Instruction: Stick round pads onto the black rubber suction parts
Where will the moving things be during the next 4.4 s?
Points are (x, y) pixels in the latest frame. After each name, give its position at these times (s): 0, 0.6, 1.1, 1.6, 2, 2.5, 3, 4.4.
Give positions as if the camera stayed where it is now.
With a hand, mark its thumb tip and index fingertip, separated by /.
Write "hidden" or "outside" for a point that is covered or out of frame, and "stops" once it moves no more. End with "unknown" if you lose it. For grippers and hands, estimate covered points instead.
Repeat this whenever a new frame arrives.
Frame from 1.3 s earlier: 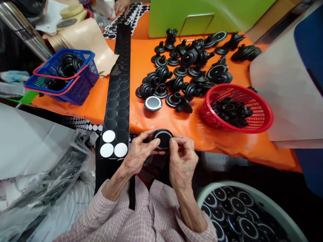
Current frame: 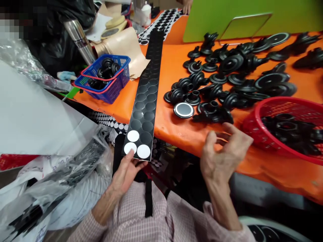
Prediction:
long black strip of round pads: (148, 91) (141, 91) (135, 84) stops
round black pad: hidden (143, 139) (153, 138) (198, 131) (193, 139) (183, 141) (186, 139) (179, 138)
black rubber suction part: (177, 96) (177, 96) (177, 96) (177, 96) (176, 92) (168, 117) (174, 135) (176, 139)
left hand: (138, 148)/(140, 148) (134, 135)/(130, 128) (124, 134)/(120, 135) (184, 105)/(177, 105) (179, 88)/(173, 87) (167, 109)/(173, 110) (178, 136)/(180, 129) (181, 138)/(184, 131)
right hand: (205, 130)/(208, 125) (146, 135)/(144, 135) (159, 145)/(152, 142) (207, 133)/(200, 136) (205, 142)/(198, 143) (195, 140)/(198, 128) (198, 139)/(193, 142) (190, 141)/(188, 143)

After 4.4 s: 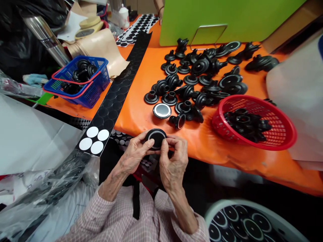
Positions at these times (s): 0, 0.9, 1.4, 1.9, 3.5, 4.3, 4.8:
black rubber suction part: (177, 121) (175, 116) (151, 99) hidden hidden hidden hidden
black rubber suction part: (156, 140) (150, 115) (136, 108) hidden hidden hidden hidden
black rubber suction part: (195, 115) (195, 115) (195, 115) (195, 115) (185, 119) (142, 123) (59, 49)
left hand: (158, 140)/(161, 132) (162, 109)/(159, 109) (136, 100)/(137, 100) (61, 59)/(65, 62) (91, 94)/(84, 82) (145, 120)/(148, 119) (58, 48)/(61, 40)
right hand: (167, 141)/(165, 144) (186, 117)/(180, 117) (145, 87)/(145, 92) (89, 73)/(86, 76) (190, 123)/(191, 117) (147, 137)/(143, 123) unknown

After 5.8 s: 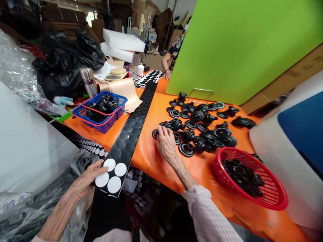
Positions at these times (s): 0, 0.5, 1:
left hand: (110, 167)/(107, 161) (116, 168)/(115, 167) (121, 166)/(123, 166)
right hand: (160, 136)/(156, 129) (135, 170)/(131, 161) (122, 165)/(124, 159)

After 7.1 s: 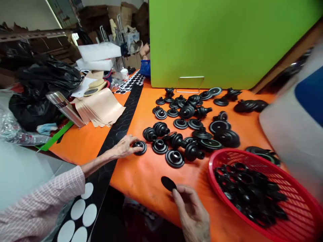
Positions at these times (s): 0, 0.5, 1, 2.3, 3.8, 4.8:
blue plastic basket with red handles: (145, 68) (145, 68) (145, 68) (145, 68) (145, 68) (89, 134)
round black pad: (169, 184) (170, 190) (157, 203) (149, 203) hidden hidden
black rubber suction part: (139, 148) (142, 179) (154, 196) (150, 198) (148, 166) (152, 167)
left hand: (142, 148)/(141, 143) (136, 176)/(141, 176) (152, 211)/(155, 188) (147, 204)/(148, 190) (140, 178)/(144, 175) (94, 151)/(98, 150)
right hand: (174, 191)/(175, 190) (179, 194)/(179, 195) (169, 207)/(166, 211) (159, 208)/(157, 211) (156, 172)/(149, 157) (149, 174)/(148, 164)

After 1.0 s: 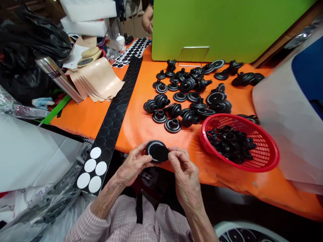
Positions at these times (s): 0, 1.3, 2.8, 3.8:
blue plastic basket with red handles: (150, 26) (150, 26) (150, 26) (94, 99)
round black pad: (159, 153) (152, 154) hidden hidden
black rubber suction part: (156, 151) (152, 154) (150, 132) (153, 134)
left hand: (156, 156)/(158, 143) (151, 153)/(152, 146) (145, 138)/(148, 136) (98, 120)/(102, 119)
right hand: (169, 153)/(166, 158) (161, 156)/(159, 159) (157, 136)/(151, 124) (151, 138)/(149, 131)

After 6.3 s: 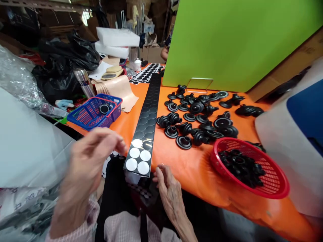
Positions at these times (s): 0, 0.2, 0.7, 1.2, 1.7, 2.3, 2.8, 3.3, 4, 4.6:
long black strip of round pads: (147, 118) (147, 118) (149, 124) (148, 123) (148, 120) stops
round black pad: hidden hidden (151, 153) (152, 157) (154, 157) (196, 172) (184, 168) (169, 161) (167, 162) (163, 161)
black rubber suction part: (184, 142) (184, 142) (184, 142) (184, 142) (184, 142) (184, 144) (167, 149) (165, 160) (164, 162) (161, 161)
right hand: (158, 168)/(156, 166) (149, 166)/(153, 163) (157, 167)/(155, 158) (153, 157)/(150, 155) (158, 166)/(154, 156) (206, 175)/(198, 177) (194, 170)/(193, 171) (180, 163)/(175, 166) (176, 163)/(173, 168) (172, 164)/(169, 168)

